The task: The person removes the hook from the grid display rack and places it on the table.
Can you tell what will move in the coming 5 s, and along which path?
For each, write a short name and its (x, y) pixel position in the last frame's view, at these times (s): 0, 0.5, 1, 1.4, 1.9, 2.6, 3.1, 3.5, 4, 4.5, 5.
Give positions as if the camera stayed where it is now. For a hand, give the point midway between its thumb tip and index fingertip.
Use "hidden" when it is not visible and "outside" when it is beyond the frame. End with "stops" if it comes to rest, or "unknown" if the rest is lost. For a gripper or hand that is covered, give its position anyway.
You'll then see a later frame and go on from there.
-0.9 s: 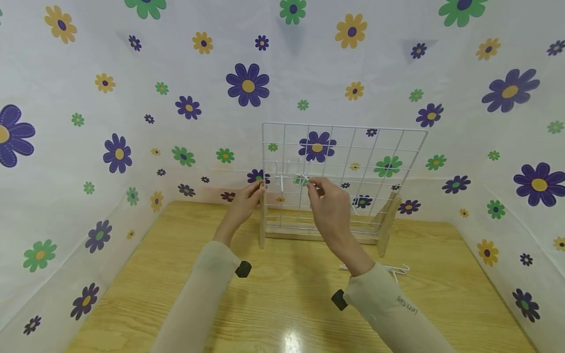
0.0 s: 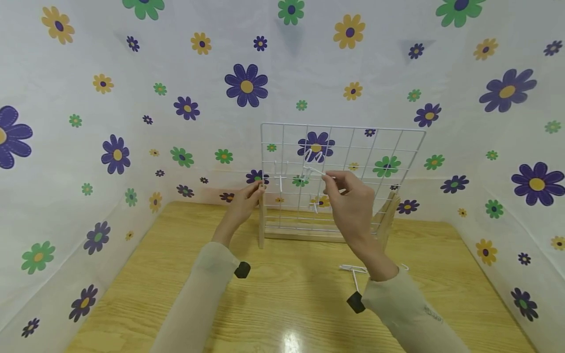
white wire display hook: (312, 169) (339, 171) (356, 175) (365, 189) (364, 207) (362, 226) (355, 238) (346, 245) (336, 253) (324, 257) (317, 261)
right hand: (326, 176) (352, 178) (372, 186) (379, 200) (383, 220) (378, 237) (366, 247) (357, 253) (346, 259) (333, 263) (326, 264)

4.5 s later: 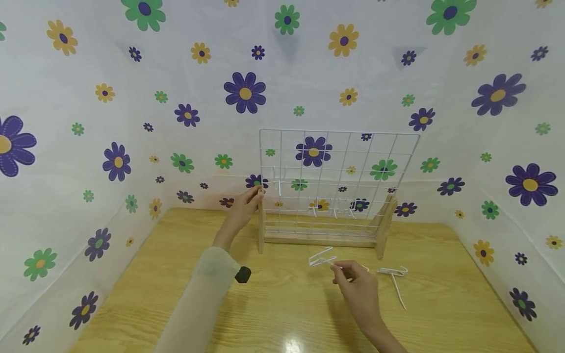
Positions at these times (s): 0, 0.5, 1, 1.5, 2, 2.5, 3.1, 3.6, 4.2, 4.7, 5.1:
white wire display hook: (323, 260) (317, 264) (317, 268) (316, 271) stops
right hand: (332, 265) (325, 267) (325, 269) (320, 273) (315, 283) (315, 290) (316, 291) (318, 293) (319, 292) (319, 276) (317, 252)

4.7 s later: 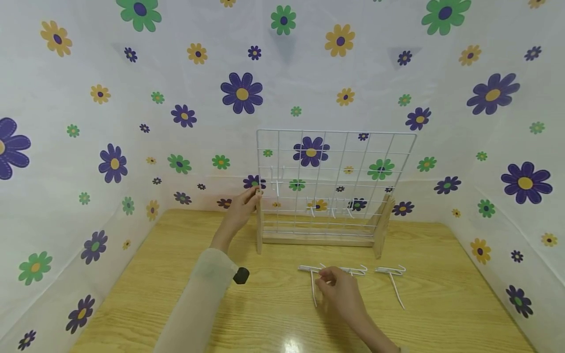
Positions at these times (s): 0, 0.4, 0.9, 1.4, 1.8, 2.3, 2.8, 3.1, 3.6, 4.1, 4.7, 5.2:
white wire display hook: (277, 182) (277, 182) (277, 182) (277, 182) (277, 182) (277, 182) (278, 179) (278, 178) (279, 174) (291, 180) (311, 192) (331, 205)
right hand: (318, 276) (315, 252) (305, 221) (289, 203) (279, 196) (276, 192) (286, 186) (287, 184) (292, 182) (303, 187) (324, 201) (346, 213)

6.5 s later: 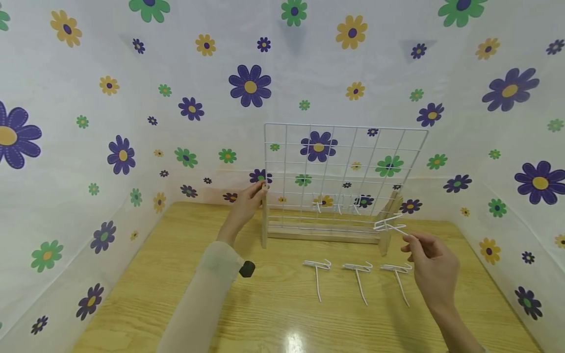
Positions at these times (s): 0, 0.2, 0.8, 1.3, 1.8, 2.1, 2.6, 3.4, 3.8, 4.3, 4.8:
white wire display hook: (389, 226) (397, 230) (417, 238) (428, 246) (433, 254) (434, 261) (431, 271) stops
right hand: (405, 235) (411, 238) (433, 246) (444, 252) (449, 259) (450, 265) (447, 272) (451, 279) (451, 283) (448, 288) (446, 294)

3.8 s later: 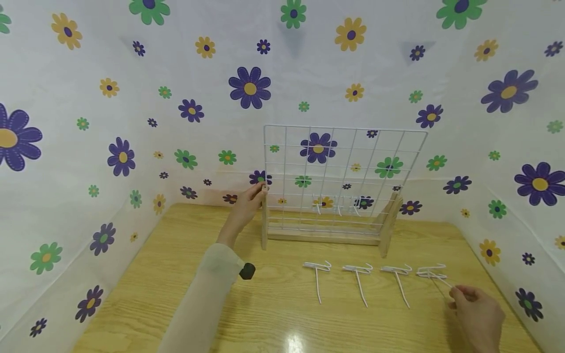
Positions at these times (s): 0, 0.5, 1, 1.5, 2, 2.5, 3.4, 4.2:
right hand: (451, 285) (448, 290) (446, 295) (444, 302) (443, 304) (442, 305) (441, 294) (401, 243)

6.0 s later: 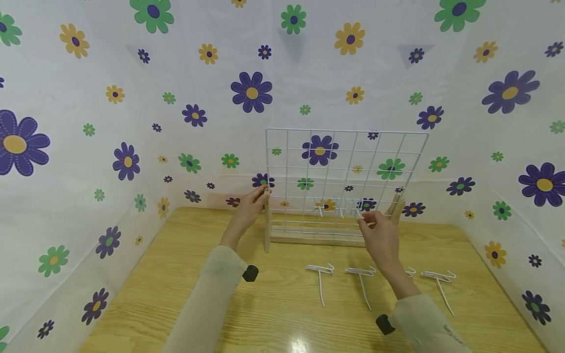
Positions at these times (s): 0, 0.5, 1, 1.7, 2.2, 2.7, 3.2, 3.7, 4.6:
short white wire hook: (358, 209) (358, 208) (360, 206) (361, 202) (363, 204) (370, 205) (377, 208) (387, 214) (403, 227)
right hand: (360, 216) (360, 215) (363, 210) (366, 206) (370, 207) (376, 210) (384, 213) (392, 218) (409, 233)

